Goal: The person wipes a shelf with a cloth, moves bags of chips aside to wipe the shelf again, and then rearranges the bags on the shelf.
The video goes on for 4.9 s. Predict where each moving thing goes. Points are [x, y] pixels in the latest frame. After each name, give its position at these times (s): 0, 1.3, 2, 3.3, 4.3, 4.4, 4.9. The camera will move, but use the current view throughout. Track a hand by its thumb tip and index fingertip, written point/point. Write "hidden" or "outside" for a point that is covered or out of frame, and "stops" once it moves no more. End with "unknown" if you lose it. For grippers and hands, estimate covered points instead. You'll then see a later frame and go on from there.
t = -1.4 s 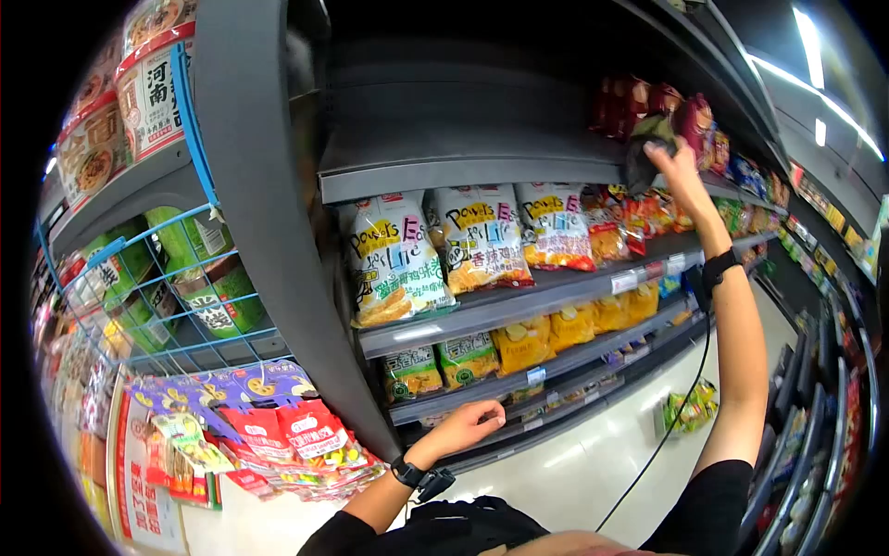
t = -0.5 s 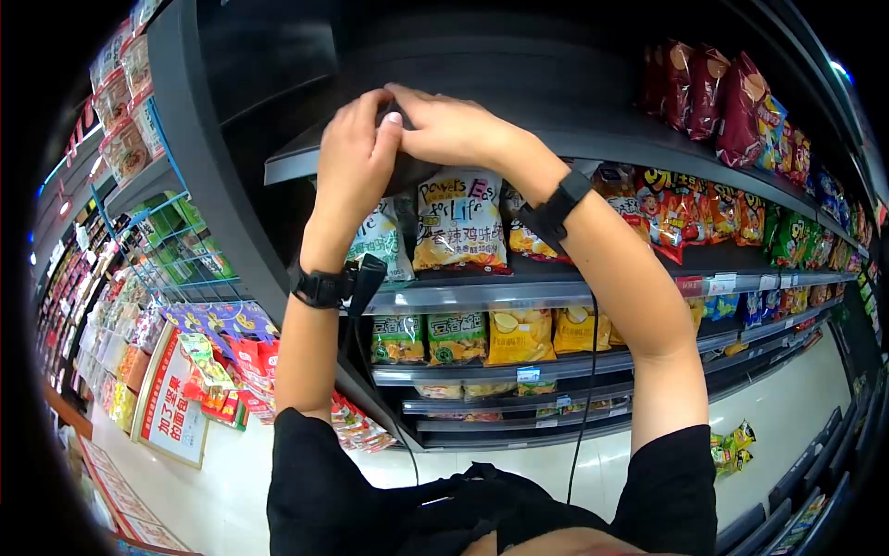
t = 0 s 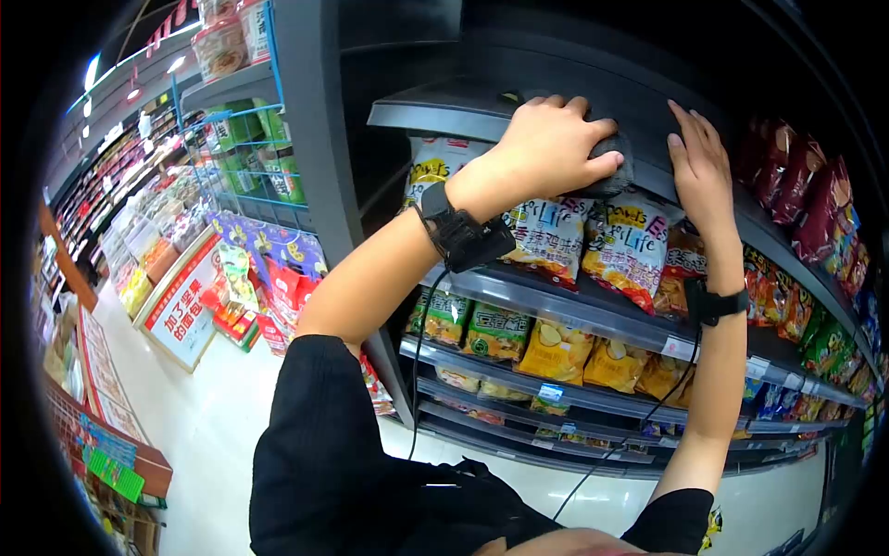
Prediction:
dark gray cleaning cloth: [606, 161] [443, 84] [471, 81] hidden [657, 144] [704, 160] [745, 185]
left hand: [612, 158]/[604, 121] [476, 84]/[462, 72] [486, 84]/[489, 76] [635, 112]/[636, 103] [624, 109]/[619, 89] [614, 104]/[609, 88] [618, 128]/[612, 114]
right hand: [674, 138]/[678, 107] [661, 143]/[675, 115] [665, 140]/[682, 112] [622, 117]/[622, 101] [673, 164]/[673, 143] [711, 177]/[710, 160] [744, 196]/[751, 187]

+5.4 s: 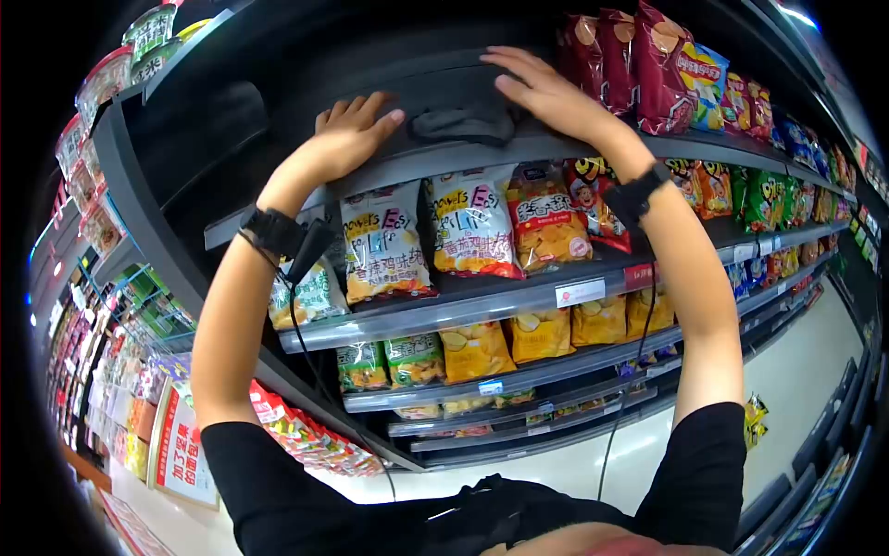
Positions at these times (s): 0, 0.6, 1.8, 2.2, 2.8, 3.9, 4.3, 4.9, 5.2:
dark gray cleaning cloth: [461, 125] [450, 112] [480, 112] [316, 158] [322, 146] [546, 106] [553, 117] [404, 143] [338, 165]
left hand: [395, 116]/[382, 102] [453, 115]/[430, 108] [498, 109]/[463, 102] [338, 143]/[316, 141] [323, 99]/[316, 118] [560, 110]/[577, 104] [545, 127]/[588, 116] [397, 148]/[391, 120] [339, 172]/[333, 142]
right hand: [498, 89]/[487, 60] [598, 174]/[595, 132] [616, 174]/[598, 132] [613, 184]/[598, 133] [604, 186]/[598, 134] [620, 180]/[598, 132] [614, 178]/[593, 132] [613, 172]/[590, 131] [607, 168]/[587, 130]

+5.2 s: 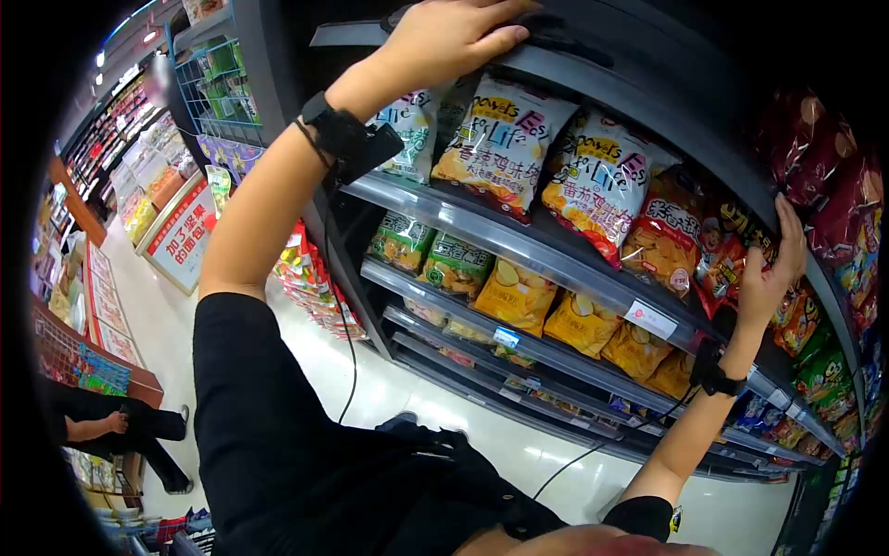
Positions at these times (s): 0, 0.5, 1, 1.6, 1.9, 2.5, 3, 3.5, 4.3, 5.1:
dark gray cleaning cloth: [525, 31] [387, 25] [310, 41] [662, 119] [706, 133] [766, 232] [802, 289] [800, 289] [852, 324] [856, 339]
maroon Lay's chip bag: [847, 208] [847, 208] [847, 208] [847, 208] [847, 208] [847, 208] [847, 208] [844, 223] [846, 213] [715, 35]
left hand: [522, 38]/[531, 6] [422, 26]/outside [381, 16]/outside [742, 207]/[753, 159] [757, 184]/[783, 175] [699, 92]/[709, 80] [697, 85]/[702, 77] [855, 245]/[869, 192] [848, 245]/[869, 178] [698, 45]/outside
right hand: [766, 243]/[777, 198] [714, 137]/[715, 107] [653, 68]/[662, 50] [725, 140]/[733, 97] [754, 190]/[780, 151] [767, 268]/[783, 244] [793, 327]/[818, 303] [810, 319]/[824, 284] [854, 327]/[863, 314] [749, 102]/[753, 51]

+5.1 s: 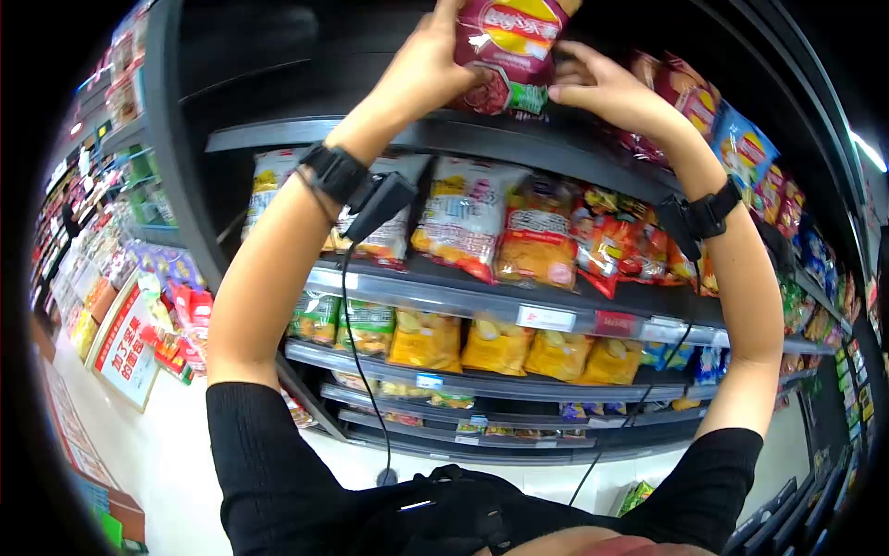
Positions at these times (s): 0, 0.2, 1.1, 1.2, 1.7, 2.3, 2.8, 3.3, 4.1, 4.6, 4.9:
maroon Lay's chip bag: [508, 49] [400, 43] [345, 54] [340, 55] [339, 55] [331, 60] [356, 54] [392, 47] hidden hidden hidden
maroon Lay's chip bag: [688, 97] [688, 97] [688, 97] [688, 97] [688, 97] [688, 97] [688, 97] [688, 124] [576, 62] [345, 46] [338, 49]
left hand: [483, 66]/outside [361, 66]/outside [337, 75]/[368, 57] [339, 64]/[363, 51] [330, 68]/[359, 52] [343, 61]/[368, 42] [542, 76]/[549, 59] [695, 158]/[650, 117] [550, 82]/[556, 52] [318, 72]/[313, 50] [307, 71]/[299, 66]
right hand: [546, 91]/[552, 44] [416, 85]/[430, 37] [413, 95]/[423, 59] [423, 101]/[435, 72] [410, 106]/[430, 79] [412, 102]/[433, 75] [575, 80]/[578, 68] [688, 165]/[704, 139] [609, 146]/[604, 101] [332, 128]/[333, 97] [291, 139]/[293, 107]

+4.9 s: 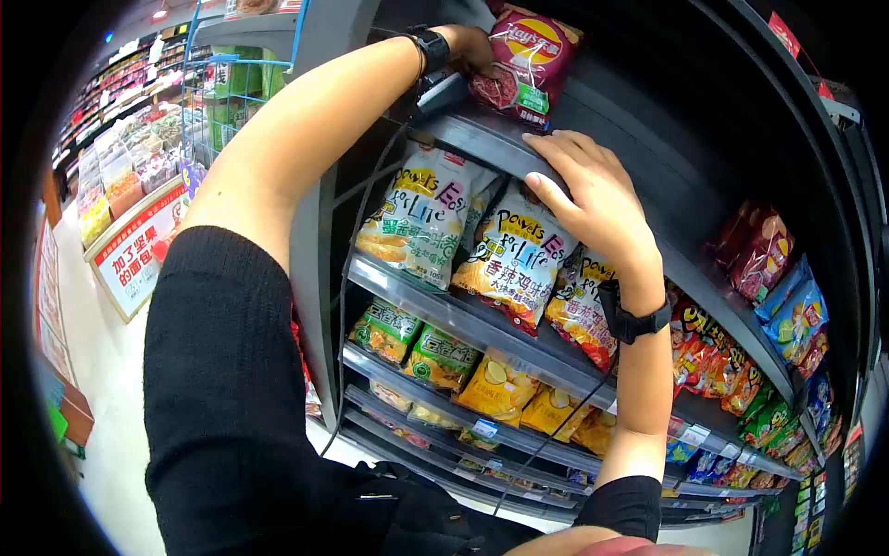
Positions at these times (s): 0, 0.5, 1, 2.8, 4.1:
maroon Lay's chip bag: [761, 254] [761, 254] [761, 254] hidden [506, 70]
left hand: [502, 78]/[486, 64] [491, 68]/[487, 53] [636, 105]/[643, 71] unknown
right hand: [533, 178]/[538, 137] [530, 186]/[545, 136] [670, 181]/[659, 175] unknown

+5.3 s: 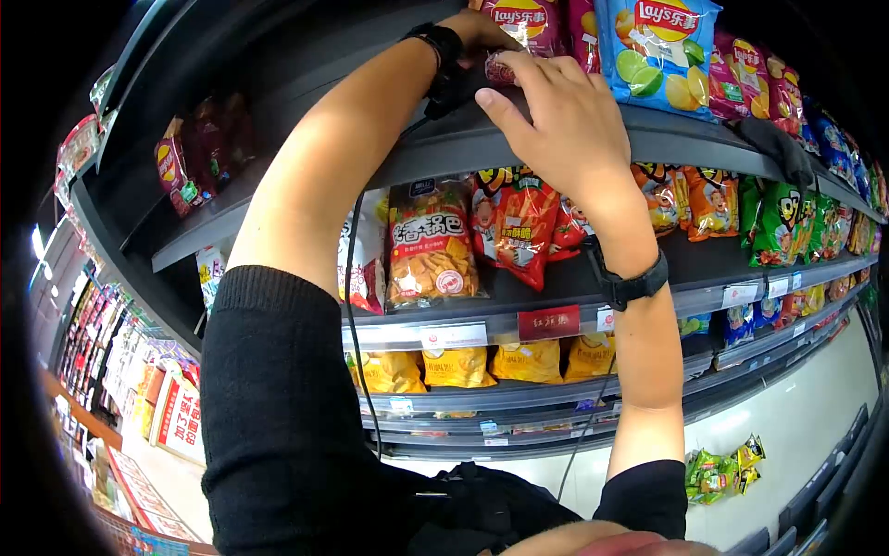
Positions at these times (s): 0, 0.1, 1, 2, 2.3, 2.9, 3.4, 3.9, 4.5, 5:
maroon Lay's chip bag: [522, 33] [520, 35] [254, 83] [166, 193] [173, 187] [183, 171] [168, 184] stops
left hand: [526, 51]/[504, 41] [516, 48]/[497, 37] [243, 105]/[241, 81] [155, 209]/[160, 207] [151, 187]/[168, 189] [163, 182]/[162, 166] [160, 189]/[143, 167] [384, 28]/[391, 22] [508, 19]/[486, 17] outside
right hand: [487, 97]/[508, 62] [489, 93]/[511, 60] [297, 119]/[306, 63] [170, 216]/[179, 175] [166, 218]/[177, 177] [185, 213]/[183, 163] [193, 199]/[199, 149] [512, 60]/[524, 47] [511, 83]/[533, 70] [520, 81]/[540, 54]

